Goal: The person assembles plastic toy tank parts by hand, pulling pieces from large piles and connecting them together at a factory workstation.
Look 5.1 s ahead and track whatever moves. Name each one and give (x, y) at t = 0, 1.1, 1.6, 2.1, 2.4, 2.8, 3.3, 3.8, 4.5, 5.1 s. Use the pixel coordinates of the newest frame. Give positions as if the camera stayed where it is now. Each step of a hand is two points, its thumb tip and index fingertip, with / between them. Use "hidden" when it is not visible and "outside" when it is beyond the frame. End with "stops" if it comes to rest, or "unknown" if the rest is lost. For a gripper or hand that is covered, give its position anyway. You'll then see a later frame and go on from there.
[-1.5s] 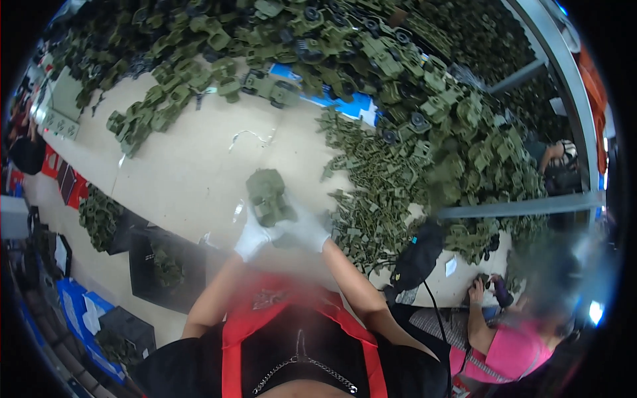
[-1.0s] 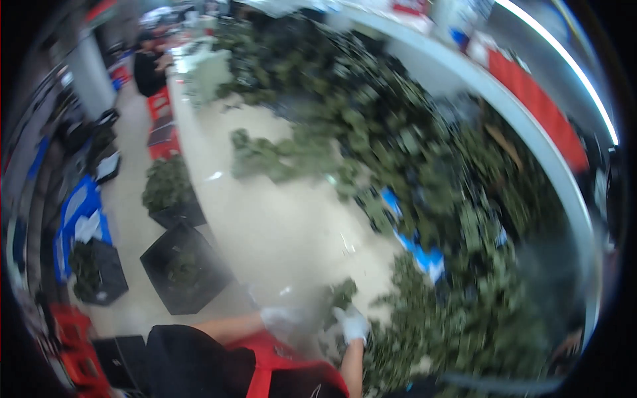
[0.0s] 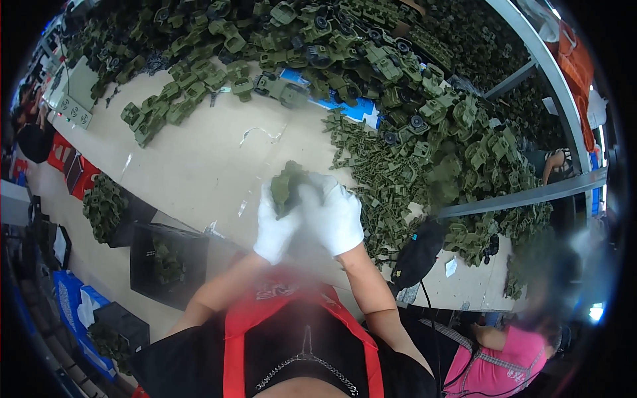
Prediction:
green toy vehicle body shell: (290, 194) (275, 222) (260, 200) (256, 212) (256, 215) (255, 206) (248, 203) (254, 211) (264, 199) (258, 207)
flat green toy chassis plate: (289, 184) (289, 184) (289, 184) (289, 184) (289, 184) (289, 184) (286, 186) (271, 205) (269, 203) (268, 216)
left hand: (302, 208)/(288, 179) (281, 219)/(281, 202) (268, 203)/(271, 196) (274, 227)/(273, 206) (278, 237)/(278, 216) (264, 208)/(271, 199) (237, 193)/(252, 188) (232, 221)/(263, 187) (270, 202)/(277, 178) (241, 211)/(259, 179)
right hand: (307, 188)/(316, 180) (316, 207)/(319, 200) (309, 217)/(312, 202) (288, 241)/(292, 234) (291, 243)/(295, 236) (281, 231)/(280, 221) (292, 180)/(302, 176) (291, 210)/(282, 194) (298, 212)/(302, 182) (272, 261)/(305, 222)

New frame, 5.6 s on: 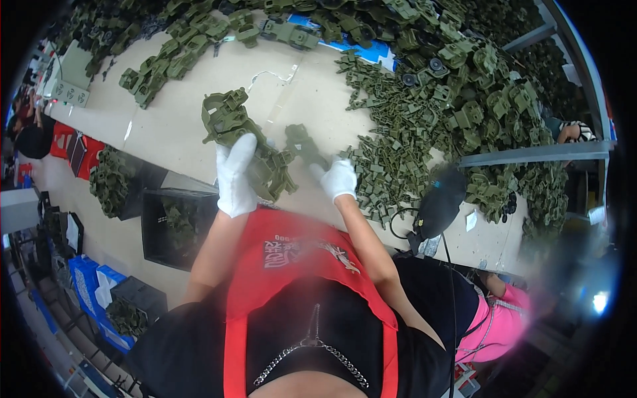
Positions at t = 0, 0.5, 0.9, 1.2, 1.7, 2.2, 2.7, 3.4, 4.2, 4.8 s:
green toy vehicle body shell: (247, 142) (235, 157) (236, 167) (216, 153) (239, 172) (259, 163) (278, 143) (319, 155) (335, 215) (333, 200)
flat green toy chassis plate: (306, 148) (306, 148) (306, 148) (306, 148) (306, 148) (272, 153) (284, 146) (320, 152) (336, 211) (336, 196)
left hand: (242, 137)/(245, 125) (258, 170)/(253, 141) (271, 189)/(262, 152) (219, 150)/(220, 137) (225, 163)/(243, 156) (227, 178)/(269, 146) (289, 155)/(289, 125) (300, 202)/(304, 187) (335, 241)/(327, 208) (338, 226)/(333, 180)
right hand: (319, 159)/(338, 147) (284, 197)/(284, 188) (289, 201)/(291, 199) (293, 196)/(303, 185) (325, 149)/(334, 145) (295, 156)/(292, 135) (301, 144)/(305, 113) (336, 180)/(346, 148) (343, 222)/(342, 189) (330, 214)/(341, 165)

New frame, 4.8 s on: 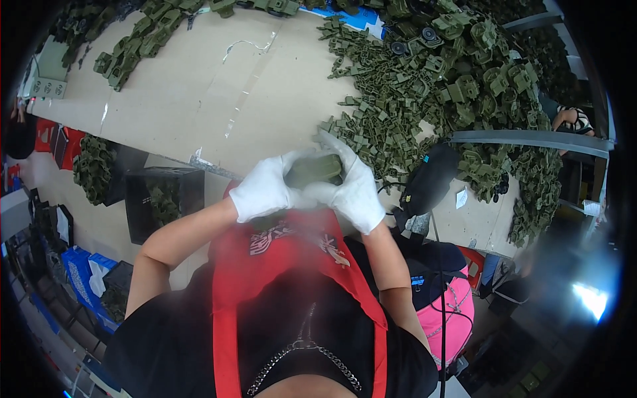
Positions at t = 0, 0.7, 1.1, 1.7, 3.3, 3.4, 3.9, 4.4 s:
green toy vehicle body shell: (311, 176) (301, 185) (332, 158) (280, 182) hidden hidden hidden hidden
flat green toy chassis plate: (315, 171) (306, 180) (331, 152) (282, 179) hidden hidden hidden hidden
green toy vehicle body shell: hidden hidden hidden hidden hidden hidden outside (241, 52)
left hand: (316, 205)/(312, 154) (312, 198)/(326, 162) (282, 166)/(274, 110) (285, 203)/(286, 167) (282, 140)/(266, 116) (254, 117)/(238, 102) (217, 5)/(203, 7) (240, 108)/(225, 92)
right hand: (307, 192)/(321, 138) (326, 180)/(330, 144) (365, 167)/(375, 139) (278, 190)/(291, 166) (519, 146)/(508, 141) (520, 153)/(512, 148) (514, 169)/(517, 167) (246, 91)/(258, 63)

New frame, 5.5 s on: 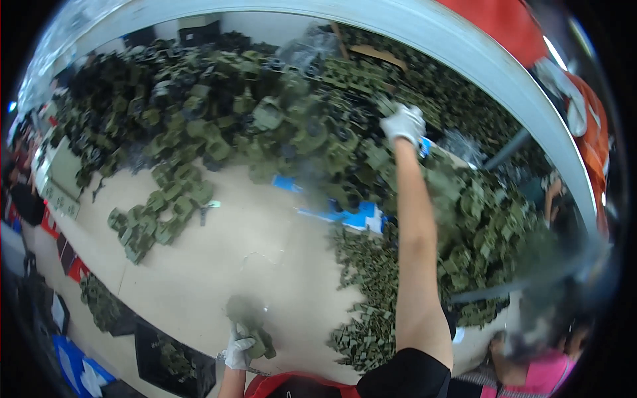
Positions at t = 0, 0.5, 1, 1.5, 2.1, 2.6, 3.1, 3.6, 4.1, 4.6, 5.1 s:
green toy vehicle body shell: (250, 326) (273, 306) (261, 348) (275, 343) (297, 371) (303, 369) (305, 368) (285, 356) (271, 351) (266, 354) (267, 354)
flat green toy chassis plate: (388, 107) (279, 320) (316, 312) (297, 318) stops
small green plastic fitting: hidden hidden hidden (349, 264) (318, 349) (318, 359) (317, 357) hidden hidden hidden hidden
left hand: (251, 344)/(238, 312) (291, 325)/(261, 305) (259, 355)/(267, 330) (286, 339)/(277, 317) (307, 373)/(295, 343) (314, 379)/(302, 350) (312, 377)/(302, 353) (293, 362)/(291, 345) (283, 356)/(277, 339) (283, 363)/(278, 347) (288, 369)/(284, 351)
right hand: (391, 125)/(401, 109) (288, 331)/(291, 295) (311, 330)/(317, 318) (348, 267)/(351, 266) (320, 358)/(324, 352) (319, 365)/(323, 357) (317, 358)/(324, 355) (336, 279)/(346, 273) (315, 369)/(319, 358) (304, 374)/(307, 367) (300, 372)/(300, 365)

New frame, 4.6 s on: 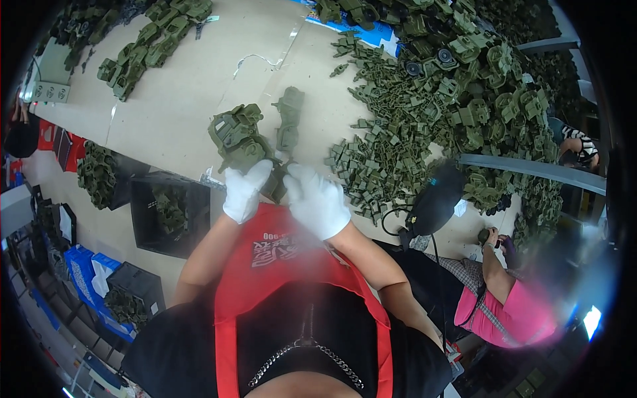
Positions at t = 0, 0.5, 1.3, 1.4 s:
flat green toy chassis plate: (289, 119) (289, 119) (293, 138) (284, 141)
left hand: (266, 164)/(262, 143) (270, 171)/(268, 145) (241, 146)/(256, 130) (242, 148)/(261, 131)
right hand: (290, 180)/(295, 170) (284, 177)/(286, 167) (304, 128)/(305, 112) (301, 138)/(300, 119)

